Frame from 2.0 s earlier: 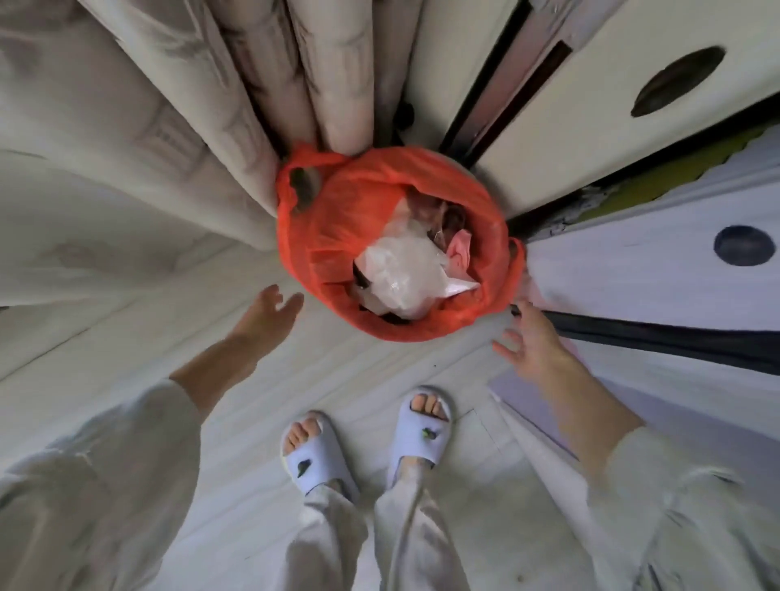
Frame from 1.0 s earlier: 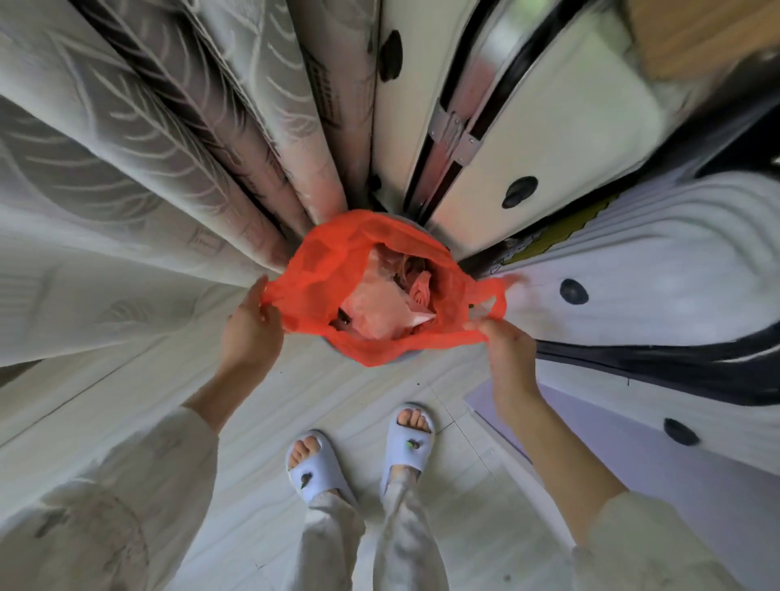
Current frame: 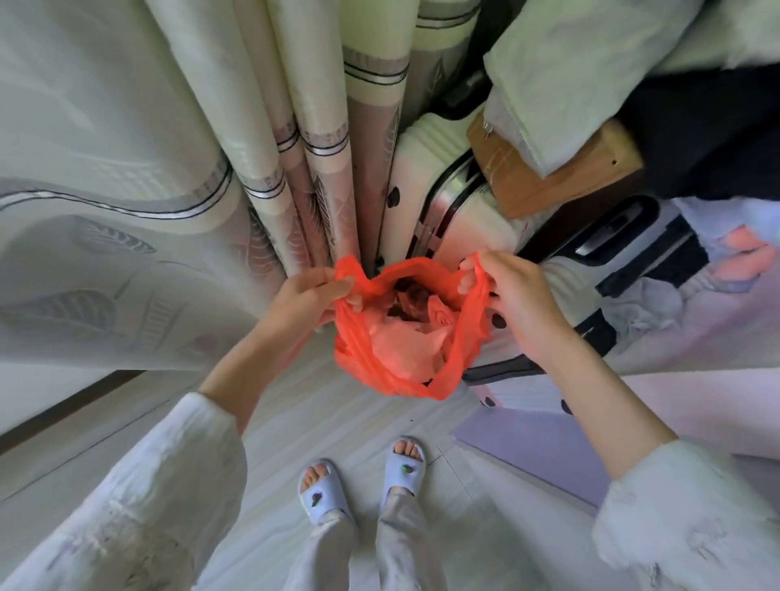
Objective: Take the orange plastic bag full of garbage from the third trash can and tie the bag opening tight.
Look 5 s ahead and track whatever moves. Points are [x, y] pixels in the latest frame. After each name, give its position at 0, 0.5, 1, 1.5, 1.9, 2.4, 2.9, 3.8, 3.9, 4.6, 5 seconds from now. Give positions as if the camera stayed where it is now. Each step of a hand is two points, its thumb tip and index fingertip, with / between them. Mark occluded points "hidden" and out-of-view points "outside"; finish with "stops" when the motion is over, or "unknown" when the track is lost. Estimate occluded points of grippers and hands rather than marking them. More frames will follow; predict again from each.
orange plastic garbage bag: [406, 327] [378, 478] outside outside [330, 583] [334, 531] [332, 516] [341, 520] [342, 526] [351, 532] [349, 534]
left hand: [357, 280]/[358, 293] [307, 406]/[322, 423] [239, 590]/outside outside [296, 553]/[295, 560] [308, 503]/[286, 481] [288, 497]/[271, 498] [274, 493]/[288, 501] [273, 501]/[286, 513] [299, 498]/[306, 493] [276, 513]/[295, 521]
right hand: [479, 251]/[460, 266] [472, 388]/[453, 423] [397, 519]/[379, 519] [380, 550]/[371, 545] [365, 511]/[365, 502] [352, 483]/[362, 464] [350, 457]/[349, 460] [392, 456]/[379, 465] [397, 455]/[383, 465] [377, 469]/[371, 479] [402, 462]/[391, 485]

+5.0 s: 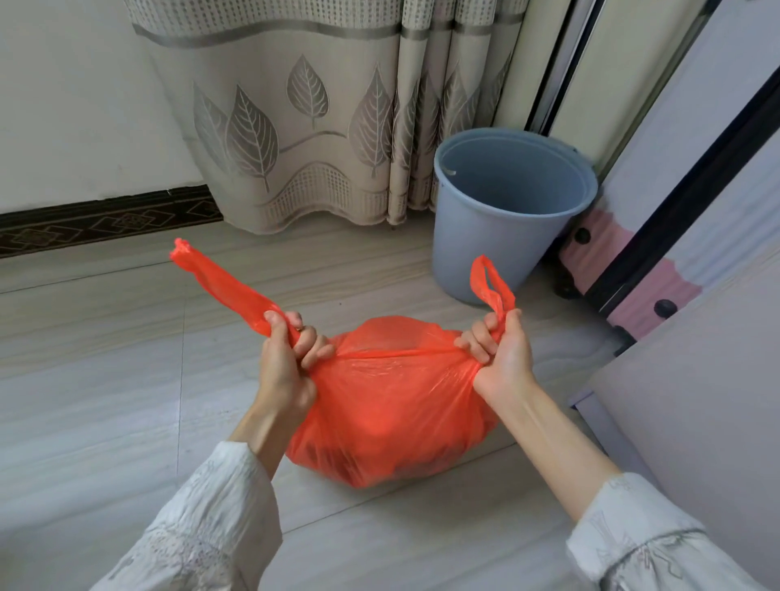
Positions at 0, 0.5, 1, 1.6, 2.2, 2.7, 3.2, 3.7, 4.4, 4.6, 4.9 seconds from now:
orange plastic garbage bag: [390, 402] [389, 426] [393, 434] [386, 438] [388, 439] [390, 436] [388, 427] [405, 431] [410, 429] [409, 429] [410, 443]
left hand: [273, 302]/[300, 323] [324, 326]/[345, 319] [368, 329]/[367, 358] [381, 357]/[378, 372] [397, 386]/[397, 382] [370, 313]/[379, 294] [295, 322]/[307, 316] [295, 338]/[305, 332] [334, 350]/[353, 353] [331, 329]/[350, 353] [341, 328]/[352, 359]
right hand: [516, 304]/[493, 324] [445, 312]/[433, 328] [423, 347]/[433, 352] [433, 304]/[420, 346] [412, 340]/[414, 350] [432, 298]/[406, 315] [502, 342]/[509, 348] [539, 369]/[540, 372] [482, 361]/[464, 369] [488, 334]/[469, 369] [516, 352]/[503, 377]

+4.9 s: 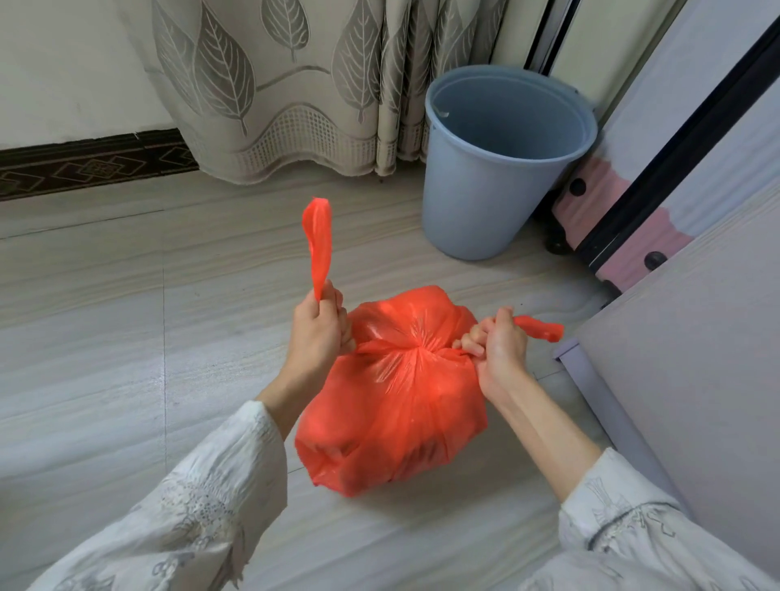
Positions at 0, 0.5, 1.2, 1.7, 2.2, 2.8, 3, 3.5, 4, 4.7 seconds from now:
orange plastic garbage bag: [396, 390] [393, 385] [380, 389] [379, 395] [397, 405] [385, 404] stops
left hand: [325, 275]/[336, 307] [324, 278]/[334, 309] [344, 243]/[364, 241] [374, 351]/[360, 329] [422, 362]/[404, 377] [405, 356]/[404, 339] [402, 354]/[402, 349] [398, 348]/[396, 350] [389, 343]/[390, 361] [394, 336]/[386, 353]
right hand: [504, 302]/[491, 326] [453, 294]/[453, 308] [353, 337]/[358, 348] [386, 308]/[399, 352] [410, 305]/[402, 329] [404, 323]/[407, 342] [399, 334]/[399, 343] [408, 344]/[406, 339] [407, 341]/[401, 329] [408, 333]/[408, 333]

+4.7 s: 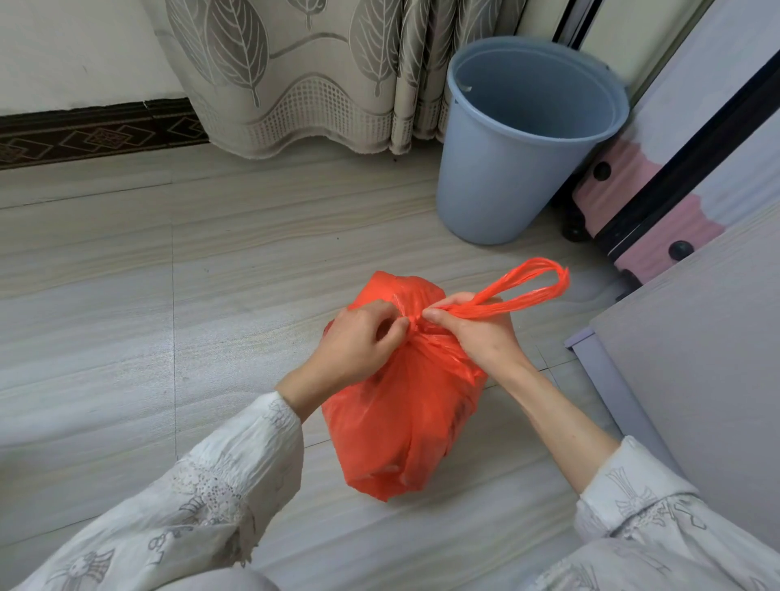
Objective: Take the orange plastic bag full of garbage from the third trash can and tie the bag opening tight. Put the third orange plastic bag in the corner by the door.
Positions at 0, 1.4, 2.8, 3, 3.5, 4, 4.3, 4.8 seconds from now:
orange plastic garbage bag: [400, 390] [487, 293] hidden hidden hidden hidden hidden hidden
left hand: [410, 318]/[400, 335] [443, 271]/[422, 287] unknown
right hand: [423, 315]/[423, 315] [538, 256]/[565, 241] unknown

